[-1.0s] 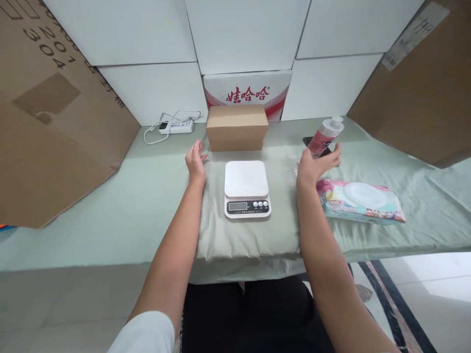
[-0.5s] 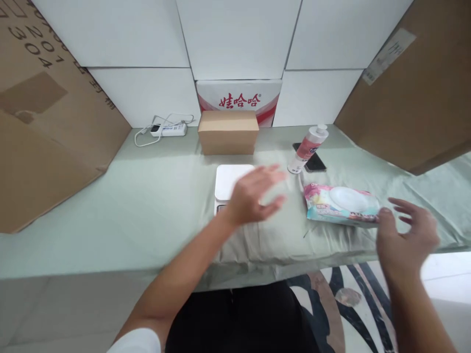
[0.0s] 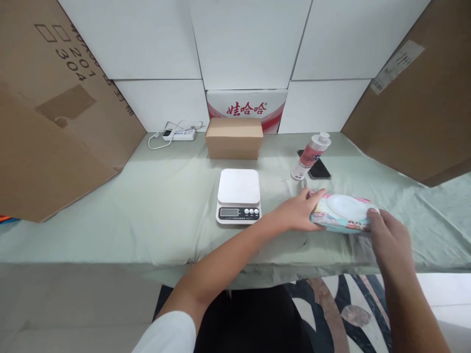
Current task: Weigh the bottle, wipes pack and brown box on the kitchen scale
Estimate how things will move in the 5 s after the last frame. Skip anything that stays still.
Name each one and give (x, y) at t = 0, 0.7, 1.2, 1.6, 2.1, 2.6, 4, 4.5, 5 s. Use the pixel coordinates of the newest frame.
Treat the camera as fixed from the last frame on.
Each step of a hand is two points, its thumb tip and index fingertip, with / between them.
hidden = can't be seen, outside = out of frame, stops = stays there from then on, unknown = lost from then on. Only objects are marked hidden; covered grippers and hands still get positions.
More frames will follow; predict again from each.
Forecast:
colorful wet wipes pack: (344, 213) (237, 176) (239, 176) (239, 176) (241, 176) (240, 176) (335, 202) stops
left hand: (326, 231)/(325, 189) (226, 190)/(221, 156) (215, 190)/(213, 154) (214, 192)/(214, 156) (223, 194)/(216, 158) (222, 194)/(216, 159) (305, 201)/(298, 159) (212, 150)/(202, 141) (214, 152)/(206, 143)
right hand: (367, 209)/(366, 222) (256, 168)/(258, 167) (296, 163)/(290, 160) (264, 172)/(265, 161) (254, 190)/(258, 159) (248, 193)/(257, 159) (339, 214)/(354, 188) (263, 144)/(264, 141) (251, 150)/(258, 137)

